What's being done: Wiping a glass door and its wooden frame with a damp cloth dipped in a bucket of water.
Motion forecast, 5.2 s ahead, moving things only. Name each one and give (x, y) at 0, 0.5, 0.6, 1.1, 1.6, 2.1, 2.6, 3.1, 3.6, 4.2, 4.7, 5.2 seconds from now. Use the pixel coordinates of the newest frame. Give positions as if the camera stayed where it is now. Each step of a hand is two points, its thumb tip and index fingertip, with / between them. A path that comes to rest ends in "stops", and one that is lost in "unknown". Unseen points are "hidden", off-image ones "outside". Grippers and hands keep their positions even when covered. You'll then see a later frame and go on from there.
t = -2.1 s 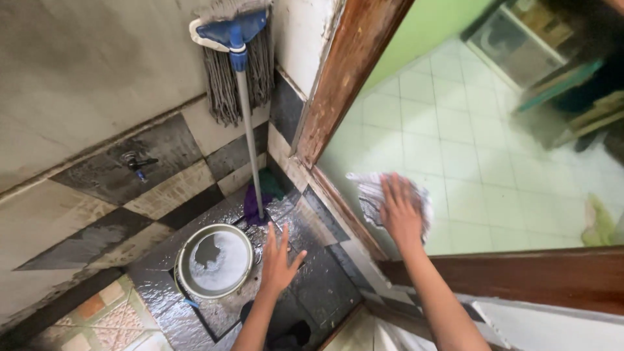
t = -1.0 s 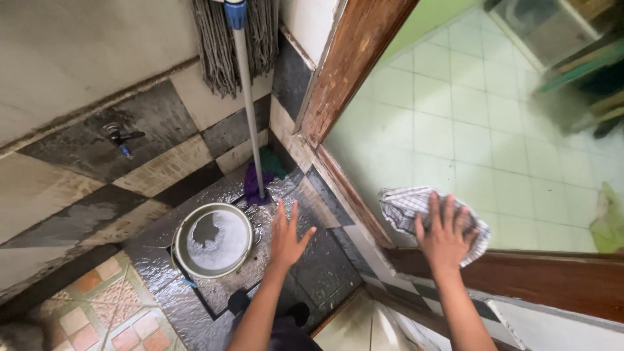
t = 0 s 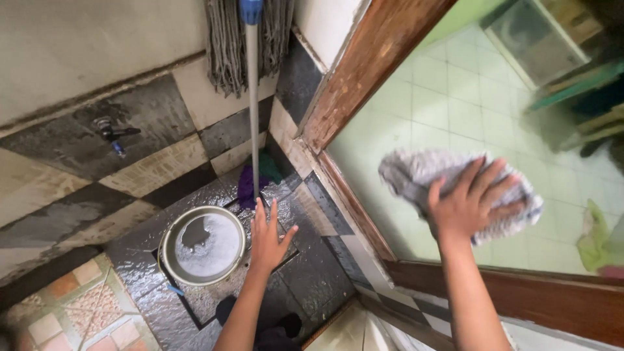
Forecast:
white checkered cloth: (456, 189) (351, 171) (357, 192) (378, 249) (377, 259) outside outside outside outside outside outside outside
left hand: (296, 227)/(272, 199) (296, 235)/(272, 208) (296, 238)/(272, 211) (314, 245)/(297, 212) (362, 293)/(359, 245) (372, 322)/(373, 306) outside outside outside outside outside outside
right hand: (440, 181)/(480, 157) (353, 174)/(350, 148) (358, 197)/(356, 172) (390, 269)/(390, 251) (388, 301)/(407, 279) outside outside outside outside outside outside outside

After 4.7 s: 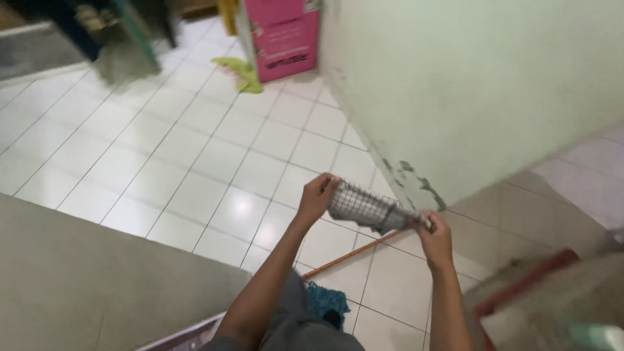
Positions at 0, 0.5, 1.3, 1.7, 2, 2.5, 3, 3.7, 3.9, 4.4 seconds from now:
white checkered cloth: (371, 211) (308, 141) (136, 105) (41, 169) outside outside outside outside outside outside
left hand: (339, 180)/(338, 185) (271, 141)/(269, 140) (116, 124)/(111, 128) (33, 200)/(31, 207) outside outside outside outside outside outside
right hand: (407, 221)/(410, 217) (331, 121)/(332, 119) (141, 80)/(139, 78) (24, 136)/(18, 133) outside outside outside outside outside outside

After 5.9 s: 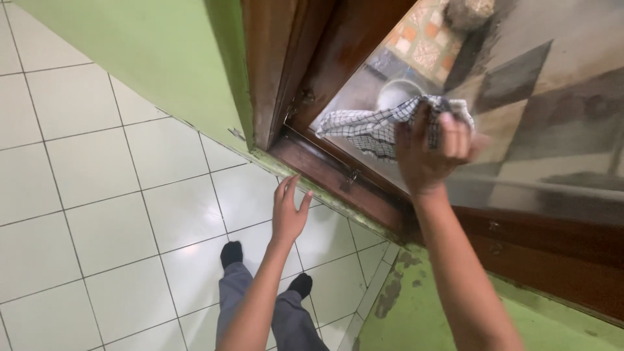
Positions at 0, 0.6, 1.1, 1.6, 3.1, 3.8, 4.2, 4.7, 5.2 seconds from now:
white checkered cloth: (400, 127) (370, 165) (444, 168) (362, 156) (425, 152) (401, 165) (370, 153) (393, 160) (406, 167)
left hand: (311, 193)/(298, 176) (319, 194)/(304, 175) (315, 193)/(295, 172) (320, 197)/(294, 173) (325, 194)/(300, 171) (328, 195)/(306, 171) (330, 191)/(309, 167) (316, 188)/(295, 165) (326, 182)/(308, 158)
right hand: (399, 120)/(427, 100) (378, 161)/(354, 141) (436, 166)/(469, 145) (380, 152)/(366, 132) (432, 151)/(444, 127) (418, 179)/(410, 157) (389, 161)/(376, 138) (409, 178)/(409, 157) (389, 167)/(408, 155)

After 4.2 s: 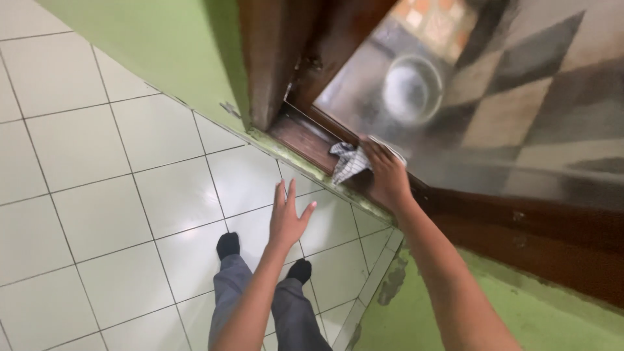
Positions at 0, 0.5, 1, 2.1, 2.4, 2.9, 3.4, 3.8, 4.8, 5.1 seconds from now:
white checkered cloth: (361, 161) (387, 167) (401, 174) (342, 145) (331, 173) outside outside hidden hidden hidden
left hand: (315, 205)/(292, 178) (300, 202)/(278, 176) (312, 194)/(292, 168) (293, 205)/(271, 182) (290, 231)/(268, 205) (380, 281)/(349, 222) (487, 274)/(469, 176) (504, 280)/(500, 176) (590, 265)/outside outside
right hand: (382, 169)/(368, 144) (404, 188)/(404, 164) (383, 173)/(403, 161) (328, 158)/(338, 141) (346, 183)/(346, 168) outside outside unknown

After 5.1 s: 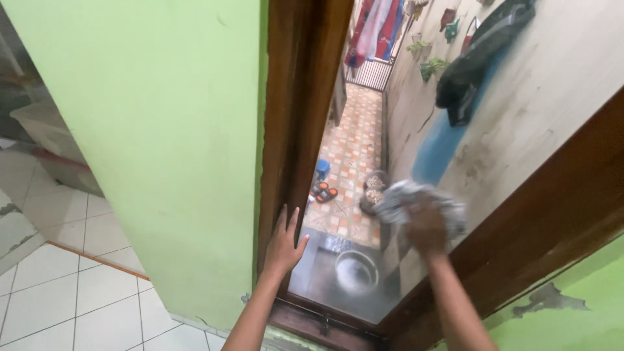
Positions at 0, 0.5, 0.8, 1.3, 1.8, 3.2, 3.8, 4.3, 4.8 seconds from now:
white checkered cloth: (420, 207) (398, 57) (351, 188) (358, 328) (294, 335) (38, 350) (22, 214) (88, 142) (184, 126)
left hand: (309, 237)/(296, 207) (307, 242)/(298, 212) (301, 257)/(293, 226) (302, 301)/(295, 281) (277, 335)/(277, 325) (9, 346)/(11, 334) (3, 201)/(11, 192) (74, 120)/(79, 118) (178, 119)/(179, 119)
right hand: (410, 214)/(404, 195) (368, 78)/(376, 32) (343, 199)/(332, 179) (380, 315)/(374, 303) (317, 308)/(307, 296) (52, 341)/(50, 330) (47, 216)/(50, 206) (121, 152)/(122, 152) (192, 124)/(197, 128)

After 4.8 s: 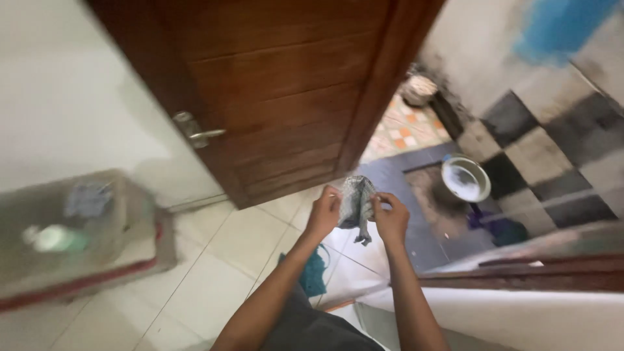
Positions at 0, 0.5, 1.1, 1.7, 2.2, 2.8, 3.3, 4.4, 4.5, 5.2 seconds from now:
white checkered cloth: (357, 205) (377, 169) (448, 135) (542, 153) (573, 157) outside outside outside outside outside
left hand: (340, 198)/(336, 195) (379, 165)/(386, 158) (441, 116)/(442, 108) (533, 157)/(544, 157) (583, 155)/(587, 165) outside outside outside outside outside
right hand: (372, 199)/(373, 197) (400, 177)/(408, 173) (460, 146)/(466, 149) (546, 154)/(556, 152) (589, 156)/(597, 174) outside outside outside outside outside

